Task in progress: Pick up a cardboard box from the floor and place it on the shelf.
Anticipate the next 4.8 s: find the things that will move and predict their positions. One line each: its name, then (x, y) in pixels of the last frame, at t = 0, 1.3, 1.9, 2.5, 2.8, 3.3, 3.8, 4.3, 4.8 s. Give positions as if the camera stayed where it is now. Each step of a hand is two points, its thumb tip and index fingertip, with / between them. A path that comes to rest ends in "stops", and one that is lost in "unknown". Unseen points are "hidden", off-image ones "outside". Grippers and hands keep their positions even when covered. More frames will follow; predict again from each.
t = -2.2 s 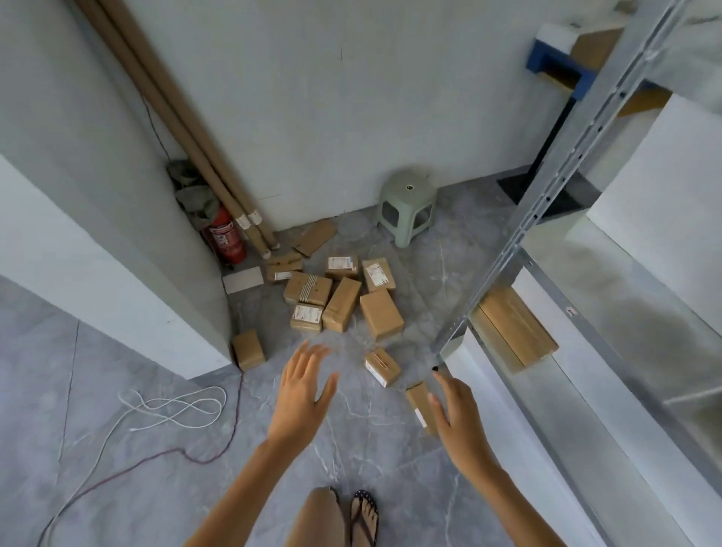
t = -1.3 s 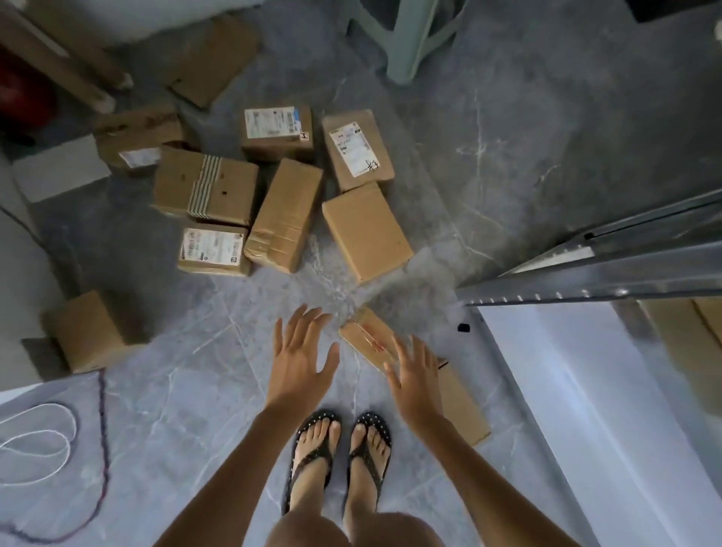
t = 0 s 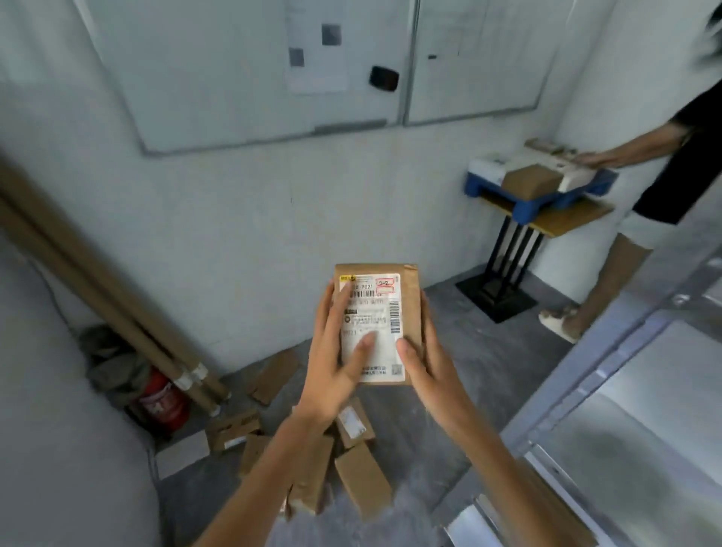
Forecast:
small cardboard box marked 2-2: (378, 323) outside hidden hidden hidden hidden hidden outside outside

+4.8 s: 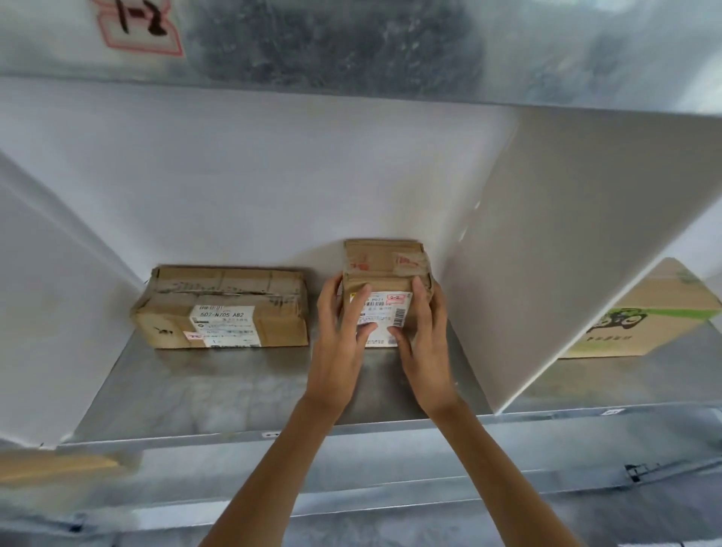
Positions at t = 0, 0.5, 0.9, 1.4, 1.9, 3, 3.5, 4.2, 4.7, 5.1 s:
left hand: (369, 324)/(365, 285) (193, 480)/(157, 390) unknown
right hand: (394, 318)/(419, 274) (301, 448)/(312, 355) unknown

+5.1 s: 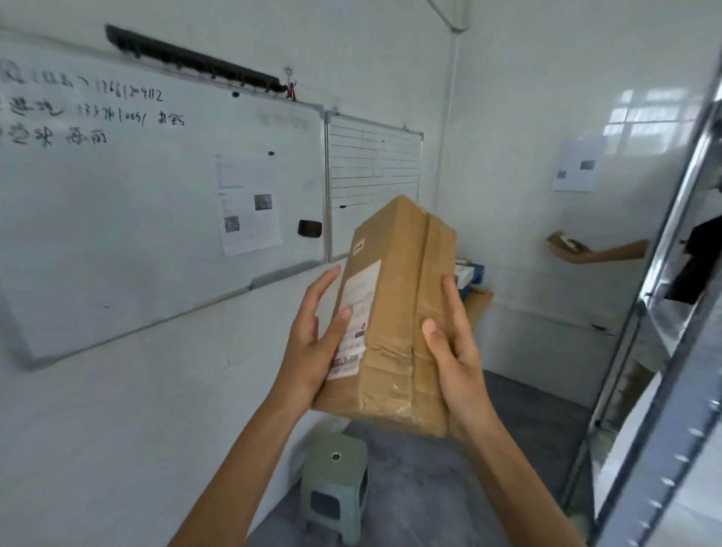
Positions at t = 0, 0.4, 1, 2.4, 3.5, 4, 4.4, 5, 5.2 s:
long cardboard box marked 1-2: (389, 318) (387, 342) (510, 388) hidden outside hidden hidden hidden hidden
left hand: (355, 304)/(339, 266) (386, 348)/(358, 285) (503, 396)/(478, 318) unknown
right hand: (427, 322)/(447, 272) (421, 346)/(440, 296) (531, 405)/(566, 341) unknown

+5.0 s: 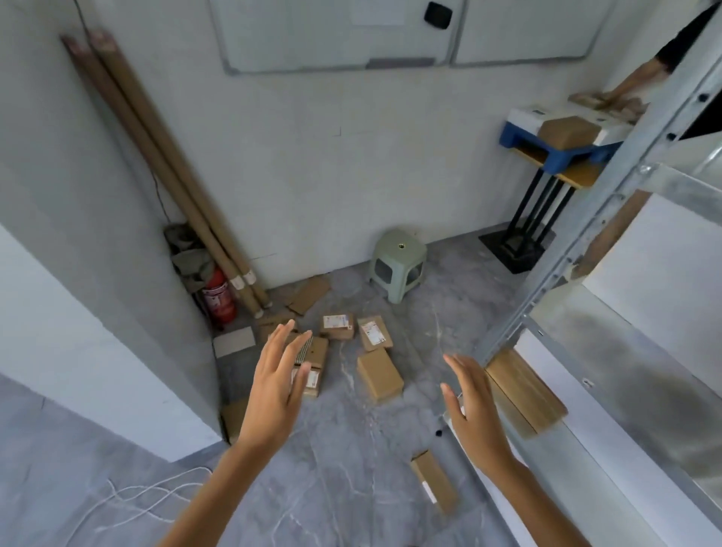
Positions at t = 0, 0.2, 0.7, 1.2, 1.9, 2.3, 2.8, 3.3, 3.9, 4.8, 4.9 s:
wide cardboard box marked 1-1: (380, 374) (380, 374) (380, 374) (380, 374) (376, 354) (389, 239) (409, 103) (437, 47) (564, 56) outside outside
left hand: (309, 360)/(310, 331) (334, 324)/(333, 301) (372, 270)/(368, 258) (366, 331)/(362, 326) (372, 346)/(366, 338) (383, 232)/(381, 223) (404, 104)/(399, 79) (431, 51)/(427, 9) (547, 63)/outside outside outside
right hand: (443, 385)/(445, 356) (433, 349)/(432, 331) (432, 288)/(428, 290) (403, 335)/(403, 338) (389, 352)/(390, 353) (400, 242)/(408, 228) (418, 112)/(436, 88) (446, 66)/(485, 28) (600, 88)/(690, 80) outside outside

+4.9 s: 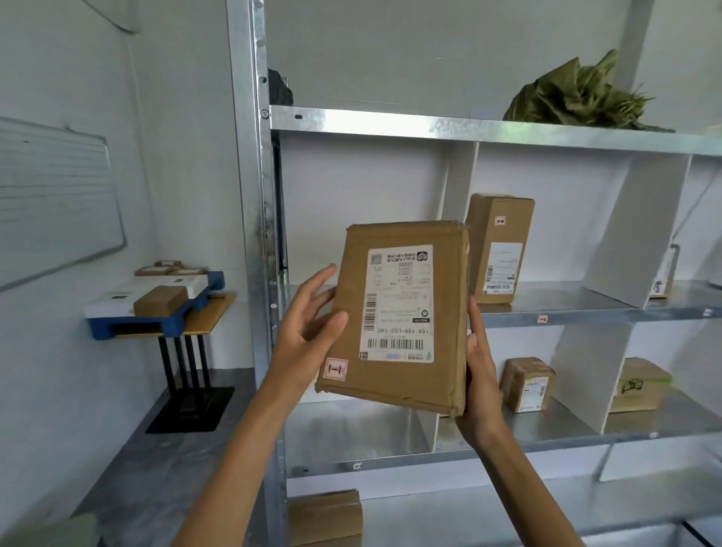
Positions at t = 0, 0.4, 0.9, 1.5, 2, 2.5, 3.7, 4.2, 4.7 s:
wide cardboard box marked 1-1: (397, 317) (401, 324) (420, 327) (412, 291) (358, 262) (338, 259) (322, 263) stops
left hand: (353, 314)/(336, 270) (355, 326)/(344, 287) (375, 326)/(367, 287) (394, 302)/(384, 261) (347, 274)/(341, 245) (329, 275)/(322, 251) outside outside outside
right hand: (468, 327)/(470, 296) (463, 321)/(472, 290) (482, 326)/(486, 276) (416, 308)/(431, 257) (359, 278)/(373, 243) (338, 280)/(356, 246) (261, 527)/(243, 490) outside outside

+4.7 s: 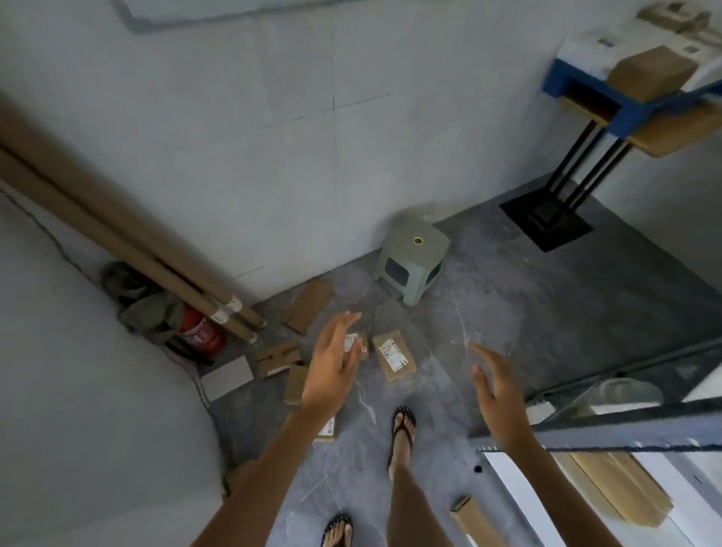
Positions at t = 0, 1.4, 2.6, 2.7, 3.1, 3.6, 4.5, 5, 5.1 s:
cardboard box with scribbled label: (394, 354) (400, 317) outside (631, 9) outside outside hidden hidden hidden
left hand: (359, 338)/(358, 314) (398, 321)/(390, 309) (588, 12)/outside (597, 35)/outside (721, 180)/outside outside unknown
right hand: (470, 363)/(468, 347) (410, 321)/(419, 310) (606, 44)/outside (621, 61)/outside outside outside unknown

